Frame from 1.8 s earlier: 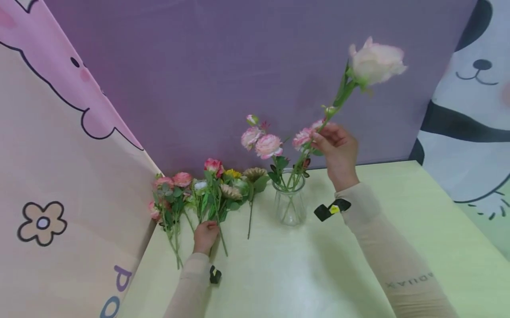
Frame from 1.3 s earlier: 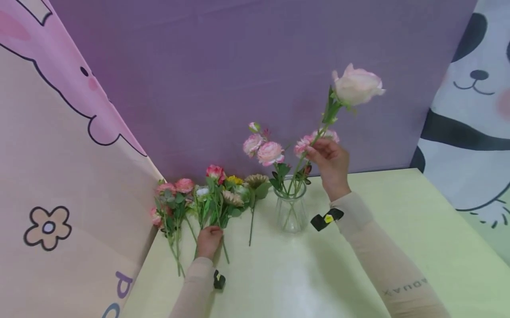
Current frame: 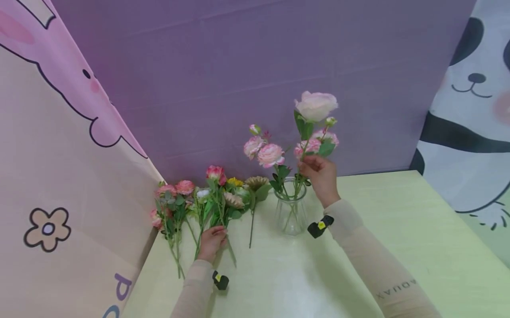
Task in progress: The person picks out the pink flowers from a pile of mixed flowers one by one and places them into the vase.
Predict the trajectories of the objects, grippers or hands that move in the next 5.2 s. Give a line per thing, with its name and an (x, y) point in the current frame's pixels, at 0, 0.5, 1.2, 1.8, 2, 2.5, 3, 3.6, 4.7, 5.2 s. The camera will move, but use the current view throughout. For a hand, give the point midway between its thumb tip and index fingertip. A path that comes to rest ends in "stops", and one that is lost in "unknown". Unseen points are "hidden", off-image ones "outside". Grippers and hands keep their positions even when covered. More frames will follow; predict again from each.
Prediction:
pale pink rose stem: (308, 136) (306, 147) (306, 152) (310, 154) (309, 156) (312, 159) (316, 160) (315, 161) (317, 157) (317, 157)
deep pink rose stem: (219, 201) (222, 200) (224, 190) (231, 183) (233, 182) (235, 180) (236, 174) (247, 171) (264, 169) (274, 169)
left hand: (227, 229) (229, 229) (234, 225) (241, 223) (242, 223) (246, 222) (248, 219) (256, 218) (271, 221) (278, 223)
right hand: (302, 162) (299, 169) (299, 171) (300, 173) (299, 175) (303, 177) (309, 175) (309, 178) (325, 170) (293, 197)

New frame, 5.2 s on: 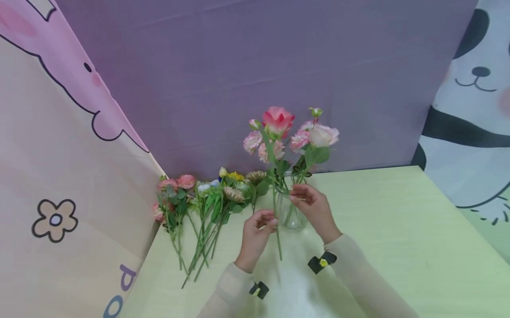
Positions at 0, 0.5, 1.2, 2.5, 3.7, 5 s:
deep pink rose stem: (274, 164) (280, 167) (286, 170) (312, 134) (324, 128) (310, 144)
left hand: (278, 217) (282, 220) (283, 222) (238, 234) (211, 241) (177, 236)
right hand: (293, 192) (282, 203) (282, 207) (300, 166) (306, 155) (300, 172)

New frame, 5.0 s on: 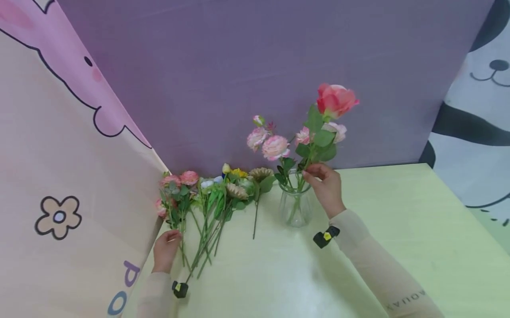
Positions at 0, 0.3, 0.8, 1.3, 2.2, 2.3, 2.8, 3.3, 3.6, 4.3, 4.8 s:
deep pink rose stem: (316, 141) (316, 147) (311, 147) (312, 145) (305, 145) (305, 145) (305, 146) (305, 147) (305, 151) (305, 154) (307, 148)
coral pink peony spray: (171, 206) (171, 206) (171, 206) (171, 206) (172, 206) (171, 206) (170, 202) (174, 192) (178, 188) (191, 177) (202, 169)
left hand: (180, 233) (175, 235) (174, 239) (177, 241) (182, 238) (181, 238) (179, 238) (186, 232) (189, 229) (202, 222) (214, 215)
right hand: (305, 171) (305, 175) (302, 179) (299, 179) (296, 180) (296, 181) (295, 180) (295, 179) (295, 178) (300, 174) (290, 182)

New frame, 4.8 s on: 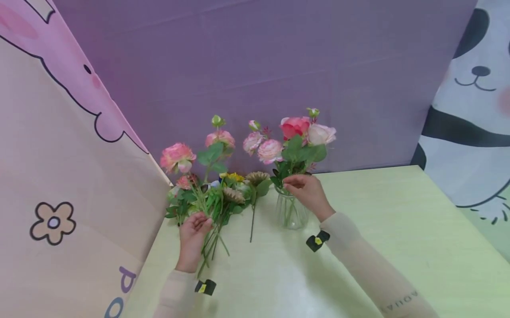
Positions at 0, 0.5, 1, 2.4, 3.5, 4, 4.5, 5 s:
coral pink peony spray: (199, 172) (218, 166) (248, 164) (280, 164) (308, 125) (325, 111) (331, 110) (322, 123)
left hand: (211, 217) (226, 212) (251, 214) (262, 223) (199, 225) (181, 235) stops
right hand: (285, 184) (264, 203) (257, 203) (268, 205) (289, 166) (302, 151) (306, 147) (303, 154)

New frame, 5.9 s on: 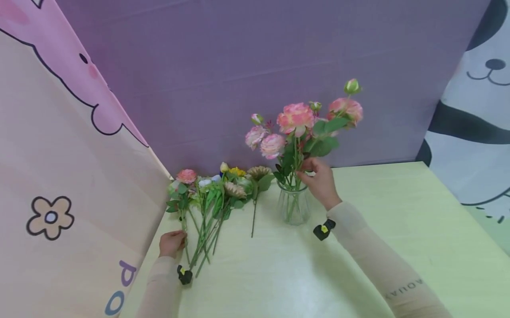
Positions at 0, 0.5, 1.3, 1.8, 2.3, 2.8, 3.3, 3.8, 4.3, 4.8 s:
coral pink peony spray: (311, 140) (310, 146) (312, 151) (314, 153) (318, 153) stops
coral pink peony spray: (182, 199) (182, 199) (182, 197) (180, 196) (177, 190) (182, 182) (193, 173) (200, 168) (215, 166) (242, 167)
left hand: (185, 233) (186, 235) (186, 234) (184, 230) (183, 226) (190, 221) (201, 216) (209, 213) (222, 214) (242, 220)
right hand: (299, 169) (298, 175) (300, 172) (304, 172) (307, 172) (314, 176) (315, 179) (316, 181) (300, 192) (276, 210)

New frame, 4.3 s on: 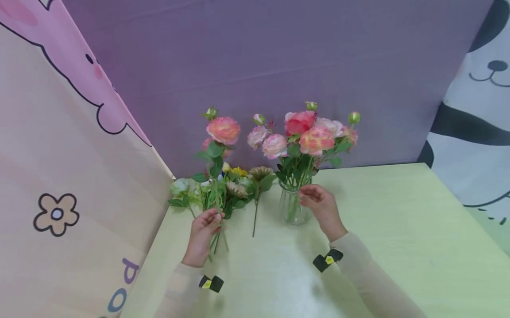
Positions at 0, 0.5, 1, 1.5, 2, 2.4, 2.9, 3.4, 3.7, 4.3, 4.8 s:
coral pink peony spray: (217, 165) (244, 167) (272, 172) (290, 180) (297, 179) (307, 173) (331, 151) (342, 131) (344, 131) (355, 124) (362, 121)
left hand: (223, 213) (243, 219) (263, 228) (274, 234) (276, 230) (273, 229) (270, 223) (280, 205) (288, 196) (295, 189) (296, 188)
right hand: (301, 192) (277, 209) (270, 207) (275, 207) (279, 203) (285, 195) (303, 173) (307, 155) (309, 152) (319, 146) (323, 144)

